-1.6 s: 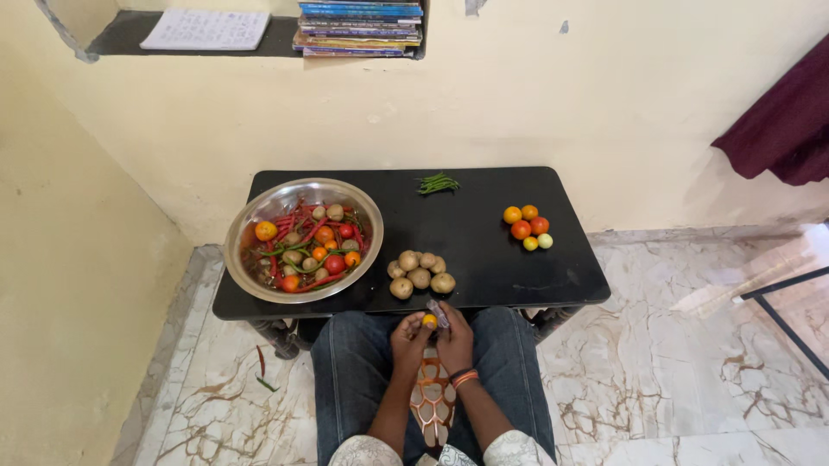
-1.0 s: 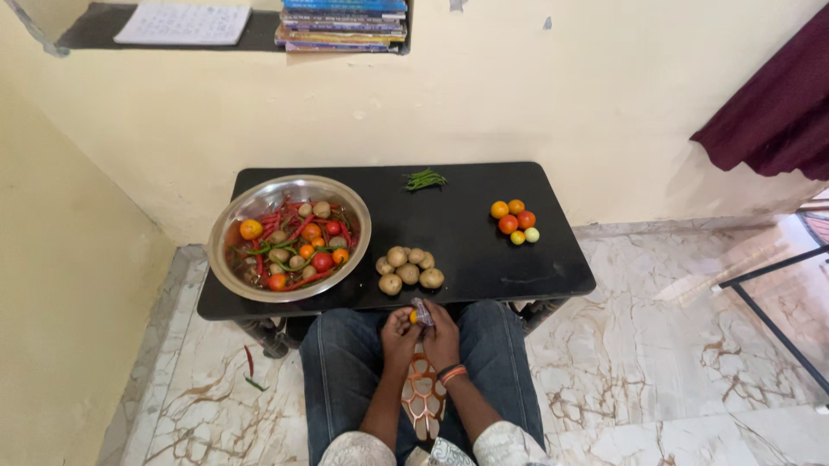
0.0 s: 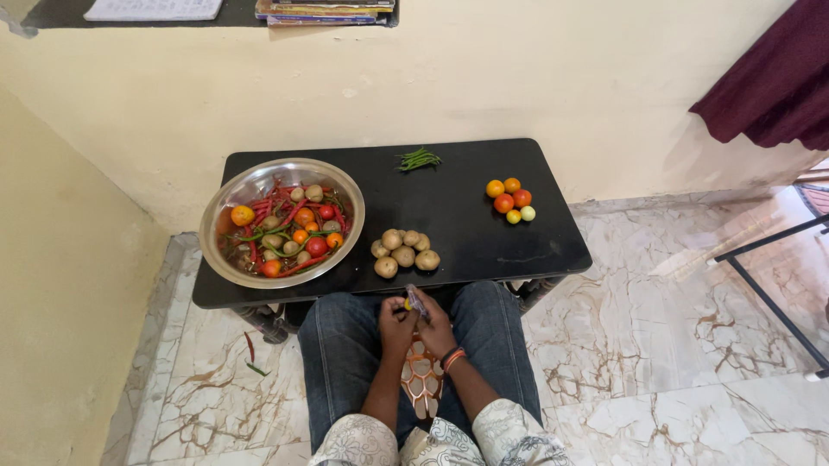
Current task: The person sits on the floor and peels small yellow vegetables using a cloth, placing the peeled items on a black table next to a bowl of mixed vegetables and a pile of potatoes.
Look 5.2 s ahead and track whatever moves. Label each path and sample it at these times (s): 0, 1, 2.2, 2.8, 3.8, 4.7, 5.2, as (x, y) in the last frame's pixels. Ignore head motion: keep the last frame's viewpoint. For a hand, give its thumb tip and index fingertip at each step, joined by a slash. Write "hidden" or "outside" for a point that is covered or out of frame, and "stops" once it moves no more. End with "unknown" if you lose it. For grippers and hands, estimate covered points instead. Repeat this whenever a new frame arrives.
right hand: (421, 318)/(414, 290) (424, 302)/(415, 295) (430, 295)/(424, 281) (422, 302)/(415, 287) (430, 304)/(426, 289) (434, 309)/(422, 285) (436, 310)/(421, 285)

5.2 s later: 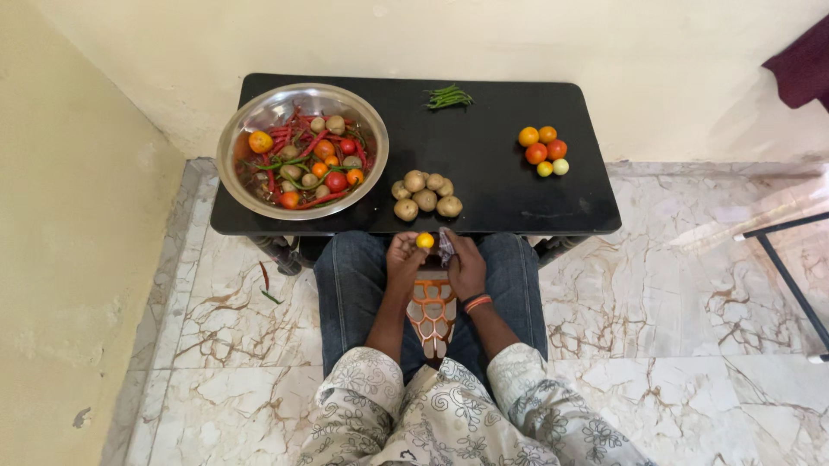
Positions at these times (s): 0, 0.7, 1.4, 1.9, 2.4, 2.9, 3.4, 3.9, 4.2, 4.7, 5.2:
right hand: (456, 254)/(443, 227) (448, 254)/(438, 226) (449, 253)/(440, 229) (447, 255)/(439, 230) (447, 258)/(439, 230) (448, 257)/(442, 231) (446, 262)/(438, 235) (447, 257)/(438, 230) (445, 258)/(437, 231) (439, 249)/(433, 232) (440, 253)/(435, 236)

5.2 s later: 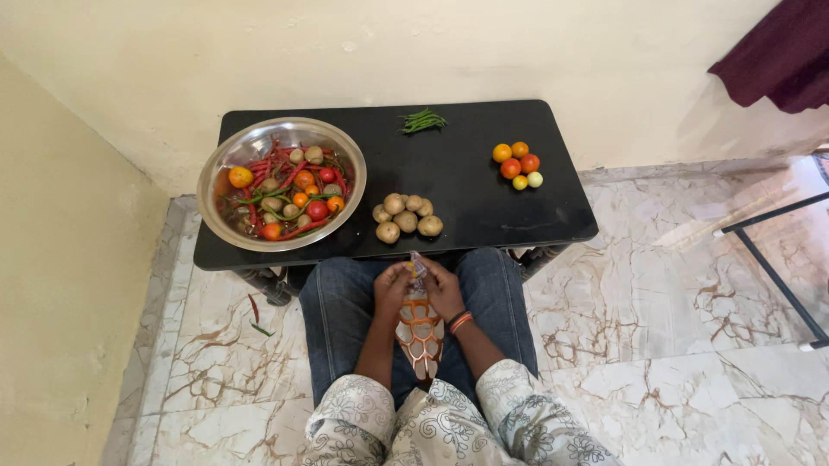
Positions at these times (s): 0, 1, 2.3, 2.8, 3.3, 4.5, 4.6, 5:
left hand: (411, 262)/(415, 258) (419, 279)/(417, 266) (418, 261)/(417, 260) (417, 265)/(407, 256) (416, 260)/(409, 248) (417, 261)/(408, 247) (425, 267)/(416, 254) (422, 266)/(408, 259)

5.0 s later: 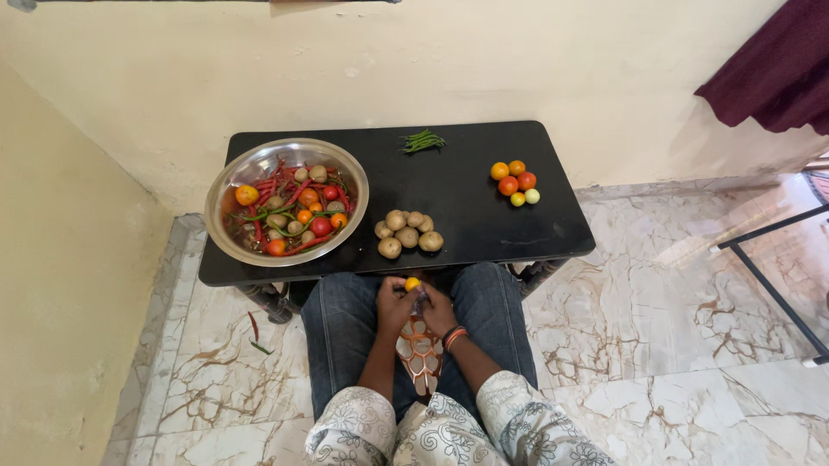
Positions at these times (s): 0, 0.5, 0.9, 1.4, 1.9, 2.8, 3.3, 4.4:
left hand: (423, 281)/(409, 275) (425, 283)/(424, 270) (421, 290)/(413, 273) (425, 291)/(422, 276) (420, 286)/(416, 275) (418, 274)/(423, 286) (420, 282)/(419, 272) (424, 280)/(422, 271)

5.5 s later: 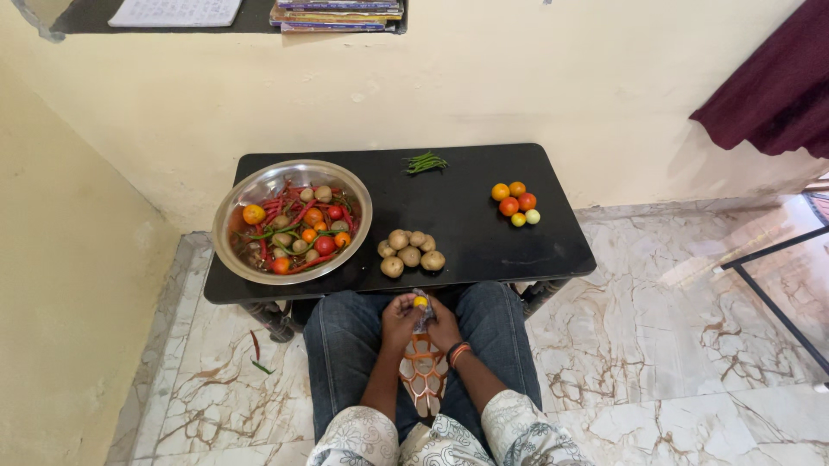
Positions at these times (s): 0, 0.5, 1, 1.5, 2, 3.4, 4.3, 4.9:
small purple-grey cloth: (425, 311) (429, 310) (429, 307) (428, 303) (427, 299) (428, 301) (418, 288) (419, 287)
right hand: (428, 319)/(419, 294) (433, 315)/(424, 291) (434, 314)/(424, 290) (436, 312)/(426, 289) (431, 312)/(424, 290) (429, 297)/(422, 291) (410, 315)/(412, 291) (415, 314)/(417, 290)

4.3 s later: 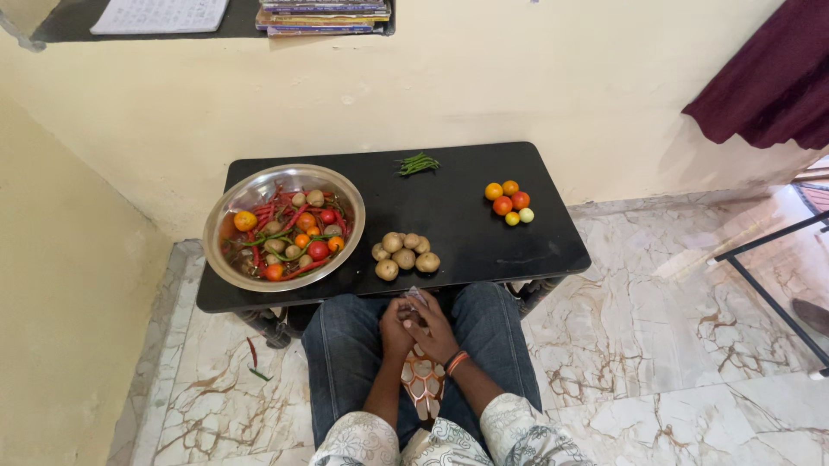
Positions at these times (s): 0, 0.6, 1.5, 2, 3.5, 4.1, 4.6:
small purple-grey cloth: (414, 295) (415, 295) (413, 306) (426, 308) (415, 311) (425, 310) (419, 316)
left hand: (417, 313)/(412, 304) (420, 311)/(418, 301) (416, 304)/(408, 285) (433, 309)/(431, 300) (408, 294)/(416, 299) (415, 301)/(420, 302) (413, 298)/(421, 313)
right hand: (407, 323)/(409, 299) (412, 322)/(414, 298) (418, 319)/(411, 306) (432, 297)/(418, 296) (421, 319)/(417, 300) (427, 311)/(424, 300) (419, 320)/(418, 307)

